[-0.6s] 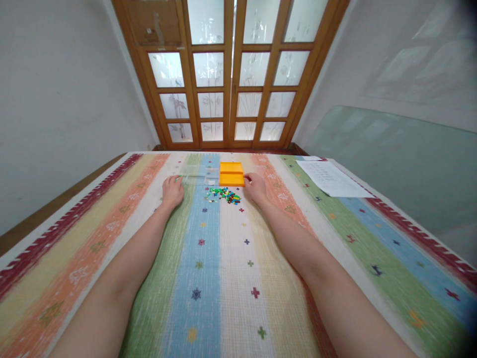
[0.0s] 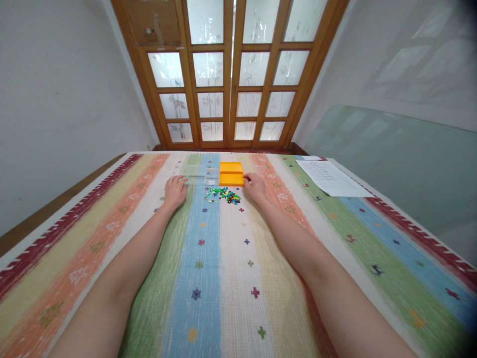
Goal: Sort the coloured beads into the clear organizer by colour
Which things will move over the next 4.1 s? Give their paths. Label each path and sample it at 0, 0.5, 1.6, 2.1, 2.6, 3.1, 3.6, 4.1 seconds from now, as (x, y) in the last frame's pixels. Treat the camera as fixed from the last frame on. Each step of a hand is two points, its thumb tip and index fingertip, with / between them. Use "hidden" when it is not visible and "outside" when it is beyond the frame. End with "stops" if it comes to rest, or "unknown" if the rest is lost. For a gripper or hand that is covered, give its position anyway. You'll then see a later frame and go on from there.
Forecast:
left hand: (185, 186)/(190, 181) (207, 198)/(214, 198) (207, 200)/(218, 200) (206, 199)/(219, 199) (192, 192)/(203, 183) (176, 185)/(176, 174) (176, 184)/(175, 174) (179, 186)/(179, 175)

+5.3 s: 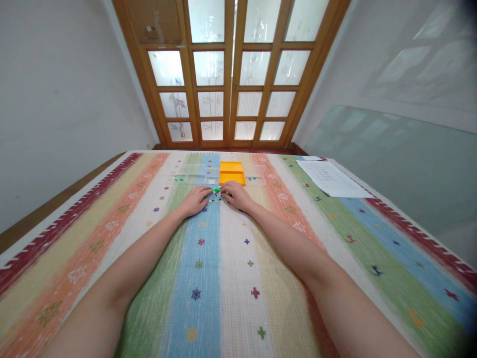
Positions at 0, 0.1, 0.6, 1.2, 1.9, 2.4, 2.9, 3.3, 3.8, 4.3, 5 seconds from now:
right hand: (223, 195)/(220, 195) (226, 190)/(223, 190) (253, 176)/(250, 175) (255, 176)/(251, 174) (241, 182)/(236, 180) stops

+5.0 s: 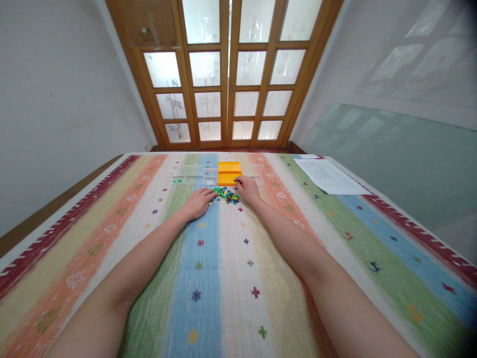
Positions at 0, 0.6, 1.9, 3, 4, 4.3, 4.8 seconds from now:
green bead: hidden hidden hidden hidden (205, 186) (183, 178) hidden
left hand: (210, 201)/(219, 194) (210, 202)/(219, 197) (174, 184)/(175, 175) (193, 190)/(199, 186) (201, 193)/(208, 188) (185, 185)/(188, 177) (175, 182)/(175, 175)

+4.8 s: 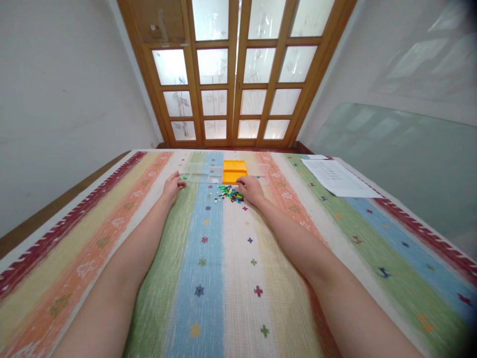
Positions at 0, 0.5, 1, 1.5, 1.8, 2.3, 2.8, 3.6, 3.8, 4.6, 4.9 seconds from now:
pile of coloured beads: (232, 194) (232, 194) (232, 194) (232, 194) (232, 194) (232, 194) (232, 194) (232, 194) (232, 194) (219, 193) (225, 195)
blue bead: hidden hidden (233, 189) (241, 179) (255, 173) hidden hidden hidden hidden hidden hidden
left hand: (181, 179)/(181, 172) (197, 188)/(202, 184) (208, 196)/(211, 198) (210, 197)/(214, 199) (210, 196)/(214, 199) (209, 197)/(214, 198) (211, 197)/(217, 193) (214, 197)/(218, 189) (214, 197)/(218, 190) (215, 198)/(216, 189) (219, 204)/(220, 187)
right hand: (240, 184)/(236, 184) (239, 190)/(237, 190) (234, 193)/(234, 193) (243, 179)/(242, 181) (257, 173)/(254, 176) (244, 179)/(243, 181) (228, 190)/(224, 189) (224, 193)/(219, 190) (222, 195)/(218, 191) (223, 191)/(217, 187) (229, 187)/(225, 186)

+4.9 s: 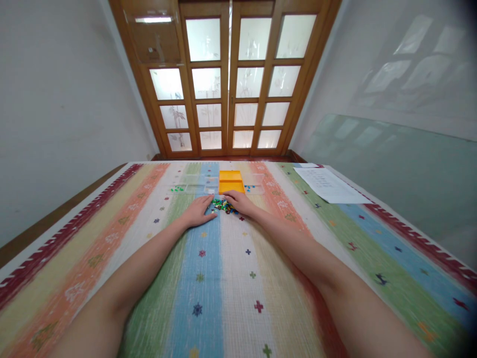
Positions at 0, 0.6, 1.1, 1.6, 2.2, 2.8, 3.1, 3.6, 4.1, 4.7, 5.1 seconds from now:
blue bead: hidden hidden hidden hidden hidden hidden hidden hidden hidden (238, 198) (244, 190)
left hand: (216, 215)/(217, 197) (225, 212)/(227, 199) (229, 210)/(228, 200) (220, 210)/(222, 200) (218, 206)/(221, 202) (217, 209)/(220, 200) (216, 206)/(220, 202) (215, 207)/(220, 201) (212, 204)/(215, 200) (211, 205)/(214, 204) (211, 205)/(214, 205)
right hand: (226, 197)/(221, 196) (228, 211)/(223, 198) (235, 212)/(231, 198) (243, 206)/(238, 205) (240, 204)/(239, 205) (256, 188)/(252, 186) (258, 188)/(254, 182) (241, 204)/(238, 205) (237, 206)/(236, 206) (240, 200)/(238, 201) (246, 194)/(242, 192)

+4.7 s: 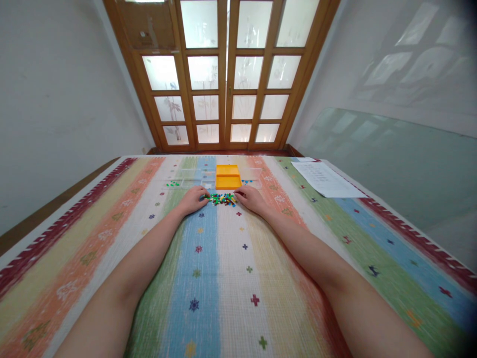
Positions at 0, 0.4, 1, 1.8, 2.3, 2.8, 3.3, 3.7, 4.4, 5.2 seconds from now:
blue bead: (235, 193) (240, 185) (255, 178) hidden hidden hidden hidden hidden hidden hidden
left hand: (208, 200)/(210, 199) (208, 200)/(211, 200) (207, 200)/(211, 200) (206, 199)/(209, 199) (191, 184)/(193, 180) (171, 181)/(173, 176) (192, 187)/(195, 186) (204, 196)/(207, 196) (208, 199)/(211, 198) (205, 197)/(207, 197)
right hand: (237, 194)/(234, 196) (243, 189)/(239, 187) (258, 182)/(255, 177) (242, 191)/(238, 189) (241, 192)/(237, 191) stops

